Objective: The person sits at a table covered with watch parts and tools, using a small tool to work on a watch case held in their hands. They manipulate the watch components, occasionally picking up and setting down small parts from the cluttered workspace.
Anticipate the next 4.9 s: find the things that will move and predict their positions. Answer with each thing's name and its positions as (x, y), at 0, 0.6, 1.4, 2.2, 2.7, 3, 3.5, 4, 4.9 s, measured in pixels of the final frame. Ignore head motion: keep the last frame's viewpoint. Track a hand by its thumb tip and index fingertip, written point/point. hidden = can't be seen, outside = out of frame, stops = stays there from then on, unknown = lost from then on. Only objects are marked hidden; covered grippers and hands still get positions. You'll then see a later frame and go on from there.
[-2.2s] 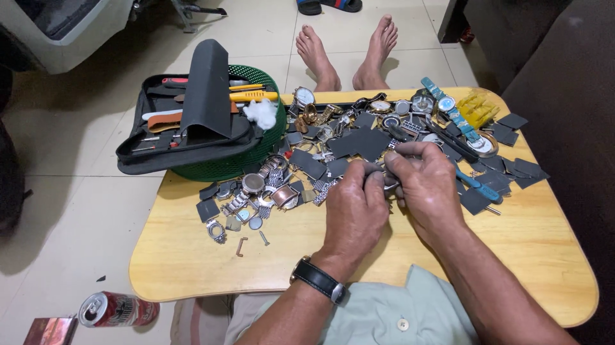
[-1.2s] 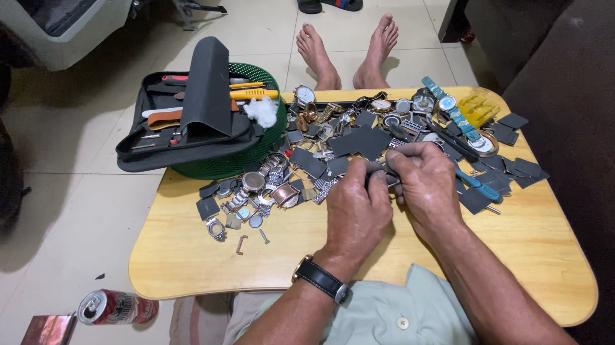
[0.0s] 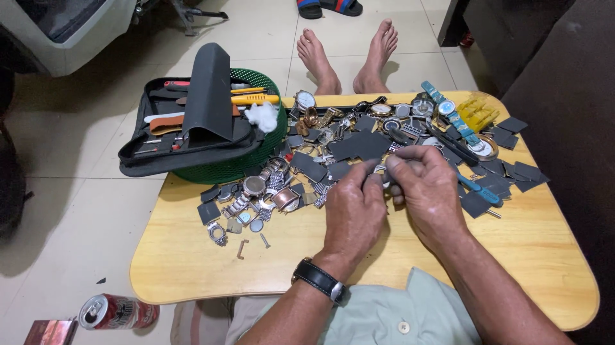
left hand: (373, 180)/(378, 163) (367, 181)/(376, 168) (364, 172)/(369, 172) (369, 177)/(374, 171) (372, 174)/(376, 173) (375, 175)/(380, 175) (364, 173)/(374, 165) (368, 174)/(371, 166) (366, 175)/(369, 169)
right hand: (393, 162)/(400, 153) (390, 159)/(396, 149) (378, 165)/(390, 152) (387, 157)/(396, 147) (388, 159)/(397, 149) (389, 157)/(393, 152) (386, 168)/(392, 153) (386, 161)/(397, 151) (385, 162)/(395, 149)

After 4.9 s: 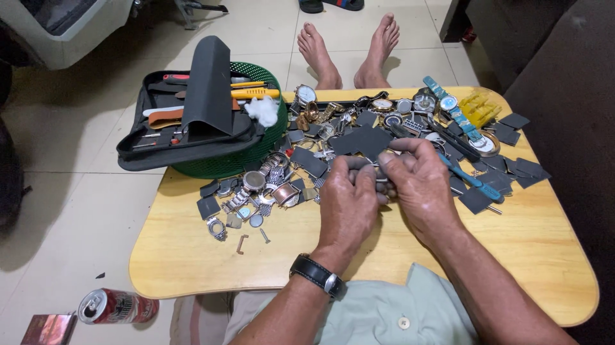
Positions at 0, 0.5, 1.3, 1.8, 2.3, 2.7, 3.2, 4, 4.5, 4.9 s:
right hand: (384, 157)/(394, 144) (383, 161)/(392, 147) (389, 156)/(398, 146) (387, 151)/(397, 141) (382, 158)/(388, 153) (388, 151)/(397, 142) (382, 160)/(378, 149) (389, 155)/(396, 146) stops

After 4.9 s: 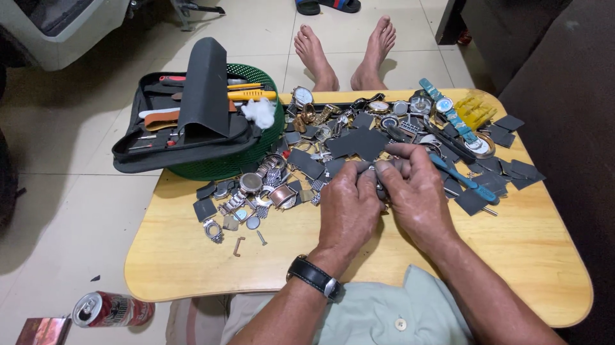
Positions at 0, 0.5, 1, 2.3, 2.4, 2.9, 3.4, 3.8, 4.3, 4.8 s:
silver square watch case: (378, 180) (382, 178) (378, 178) (391, 181) (390, 181) (379, 181) (376, 180) (378, 179) (367, 175) (378, 179)
left hand: (367, 173)/(374, 170) (367, 172)/(375, 168) (364, 171)/(375, 171) (382, 177)/(386, 180) (379, 177)/(385, 181) (363, 175)/(372, 172) (362, 176)/(371, 170) (361, 172)/(368, 171) (354, 168)/(358, 167) (369, 172)/(368, 171)
right hand: (386, 165)/(391, 148) (389, 155)/(397, 144) (382, 161)/(385, 148) (386, 158)/(388, 150) (387, 158)/(388, 150) (383, 163)/(388, 153) (381, 166)/(383, 156) (386, 158)/(394, 152) (369, 170)/(381, 153) (389, 158)/(397, 149)

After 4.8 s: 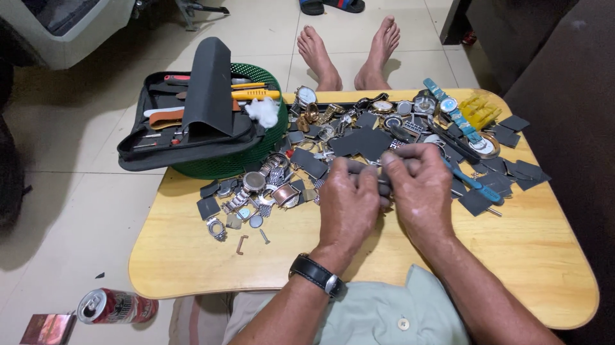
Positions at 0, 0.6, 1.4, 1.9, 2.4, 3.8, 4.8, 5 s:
left hand: (373, 171)/(372, 170) (366, 170)/(375, 164) (358, 166)/(365, 162) (377, 173)/(384, 174) (368, 168)/(376, 170) (375, 167)/(383, 169) (367, 168)/(375, 170) (362, 167)/(370, 164)
right hand: (393, 158)/(401, 149) (387, 157)/(390, 152) (380, 162)/(390, 149) (398, 149)/(405, 145) (387, 160)/(393, 150) (395, 153)/(396, 144) (394, 158)/(401, 150) (385, 165)/(394, 150)

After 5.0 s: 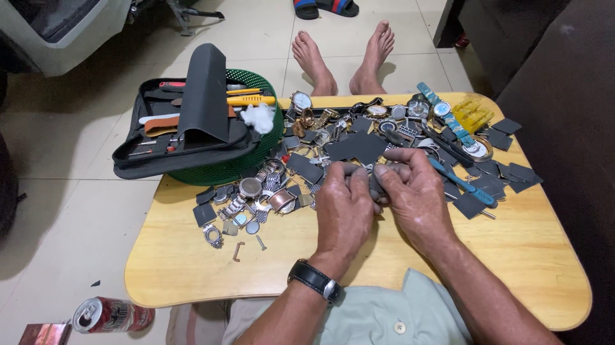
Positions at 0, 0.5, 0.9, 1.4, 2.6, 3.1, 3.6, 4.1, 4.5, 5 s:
small dark gray sandpaper piece: (376, 183) (379, 171) (380, 170) (377, 175) (378, 173) (374, 172) (375, 173) (378, 175) stops
left hand: (357, 172)/(365, 169) (366, 175)/(373, 174) (363, 174)/(371, 172) (360, 172)/(369, 171) (361, 178)/(369, 176) (359, 173)/(367, 169) (358, 174)/(365, 169) (360, 175)/(369, 173) (360, 177)/(368, 175) (367, 178)/(376, 178)
right hand: (381, 170)/(390, 155) (385, 161)/(392, 154) (388, 160)/(396, 152) (387, 164)/(396, 153) (388, 165)/(390, 154) (386, 164)/(385, 154) (388, 166)/(396, 151) stops

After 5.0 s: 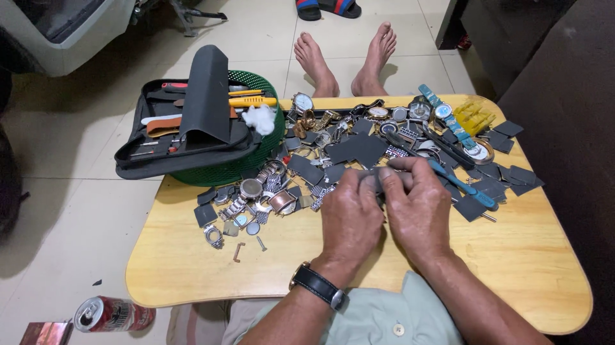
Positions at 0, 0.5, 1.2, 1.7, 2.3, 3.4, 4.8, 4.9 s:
small dark gray sandpaper piece: (379, 180) (383, 178) (385, 175) (380, 188) (376, 179) (377, 163) (375, 171) (370, 178)
left hand: (366, 179)/(376, 180) (367, 181)/(369, 169) (366, 179)/(374, 175) (359, 176)/(365, 174) (358, 174)/(359, 162) (359, 174)/(367, 175) (364, 175)/(370, 177) (355, 173)/(364, 175)
right hand: (389, 172)/(390, 164) (391, 170)/(395, 161) (389, 166)/(399, 153) (378, 174)/(386, 161) (381, 170)/(386, 159) (384, 161)/(389, 152) (383, 163)/(378, 153) (376, 173)/(370, 158)

